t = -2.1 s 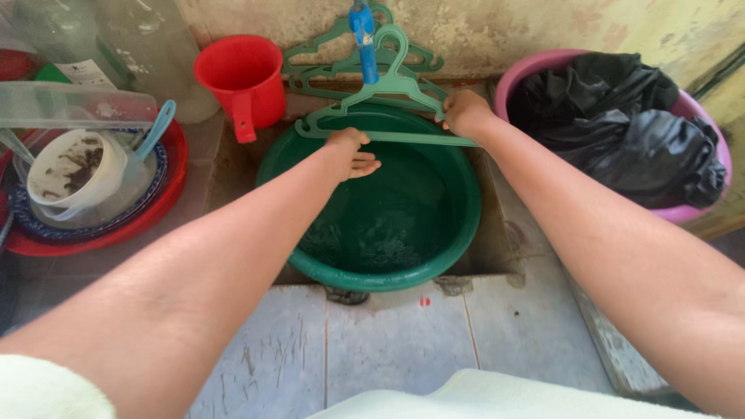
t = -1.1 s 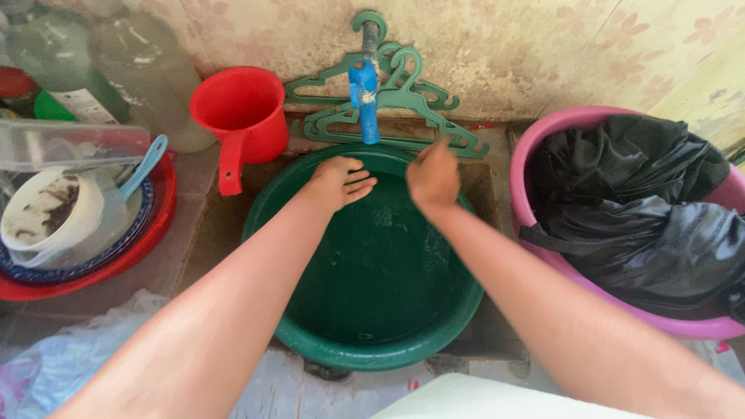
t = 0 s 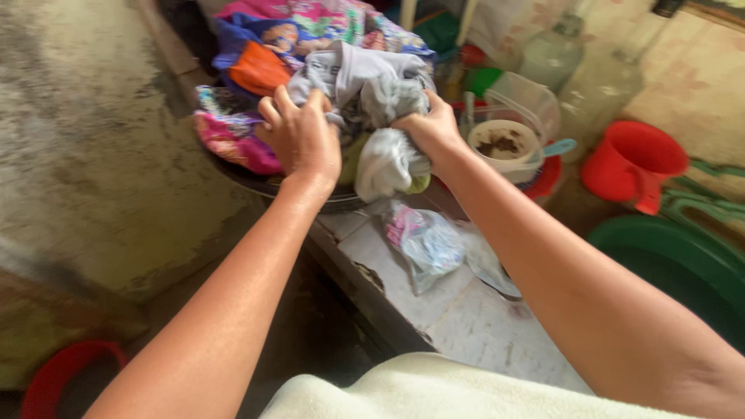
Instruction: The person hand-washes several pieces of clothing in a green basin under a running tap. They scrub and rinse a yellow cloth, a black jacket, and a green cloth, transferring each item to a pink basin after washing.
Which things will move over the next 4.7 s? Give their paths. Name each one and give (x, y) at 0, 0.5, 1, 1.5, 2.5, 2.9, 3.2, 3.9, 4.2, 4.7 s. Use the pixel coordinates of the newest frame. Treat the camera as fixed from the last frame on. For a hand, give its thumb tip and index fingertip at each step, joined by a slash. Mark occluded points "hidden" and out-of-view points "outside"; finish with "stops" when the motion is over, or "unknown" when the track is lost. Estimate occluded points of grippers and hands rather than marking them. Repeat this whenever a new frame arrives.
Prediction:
olive yellow-green cloth: (417, 183) (526, 196) (566, 274) (579, 303) (561, 293) (556, 295) (554, 299) (585, 312) (560, 311) (543, 313)
grey garment: (370, 105) (744, 194) (659, 327) (664, 374) (651, 289) (649, 285) (655, 279) outside stops
left hand: (329, 126)/(323, 106) (680, 227)/(690, 165) (608, 253)/(606, 231) (629, 254)/(618, 242) (562, 301)/(575, 267) (556, 300)/(572, 258) (552, 287)/(527, 270) (604, 280)/(608, 302) (558, 281)/(543, 241) (501, 333)/(528, 296)
right hand: (393, 122)/(404, 96) (702, 214)/(685, 206) (712, 244)/(741, 243) outside (557, 320)/(594, 302) (549, 329)/(578, 308) (586, 307)/(601, 302) (626, 266)/(634, 273) (647, 325)/(665, 319) (551, 346)/(556, 330)

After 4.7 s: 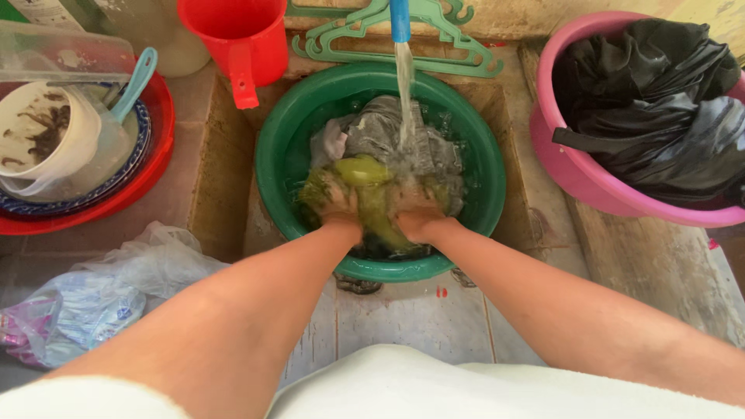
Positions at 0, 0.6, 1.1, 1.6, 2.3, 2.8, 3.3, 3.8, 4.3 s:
olive yellow-green cloth: (372, 196) (372, 154) (407, 183) (374, 163) (381, 172) (397, 174) (395, 159) (383, 163) (362, 182)
left hand: (356, 243)/(354, 188) (319, 92)/(350, 91) (384, 118)/(402, 120) (369, 208)/(351, 189) (387, 120)/(414, 139) (358, 162)/(350, 147) (394, 188)/(368, 221) (353, 37)/(357, 55) (365, 122)/(381, 127)
right hand: (394, 223)/(391, 201) (394, 180)/(404, 166) (403, 90)/(412, 106) (379, 233)/(400, 211) (361, 128)/(375, 140) (493, 89)/(487, 115) (426, 201)/(432, 143) (411, 208)/(412, 157) (324, 138)/(347, 157)

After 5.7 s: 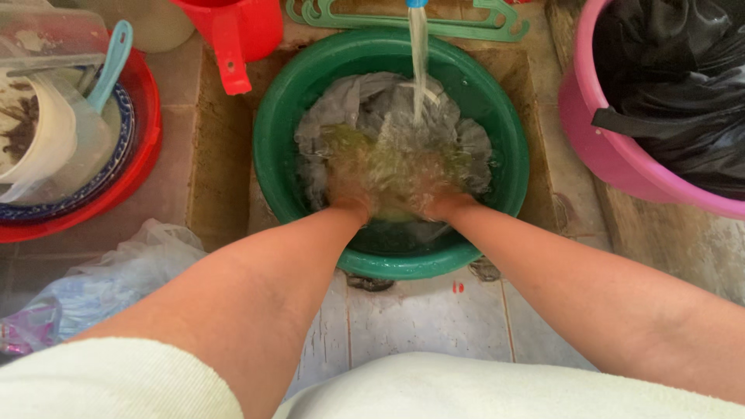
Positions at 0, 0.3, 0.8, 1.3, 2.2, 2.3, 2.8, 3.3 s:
olive yellow-green cloth: (390, 172) (404, 187) (407, 153) (390, 164) (397, 142) (405, 146) (424, 130) (406, 133)
left hand: (376, 198)/(364, 160) (378, 183)/(363, 161) (397, 92)/(389, 102) (375, 179)/(364, 134) (361, 56)/(380, 65) (364, 103)/(374, 134) (409, 74)/(432, 86) (348, 84)/(316, 98)
right hand: (403, 205)/(400, 161) (425, 122)/(419, 119) (435, 47)/outside (397, 198)/(405, 145) (428, 155)/(439, 125) (413, 140)/(410, 103) (414, 60)/(439, 73) (505, 76)/(494, 86)

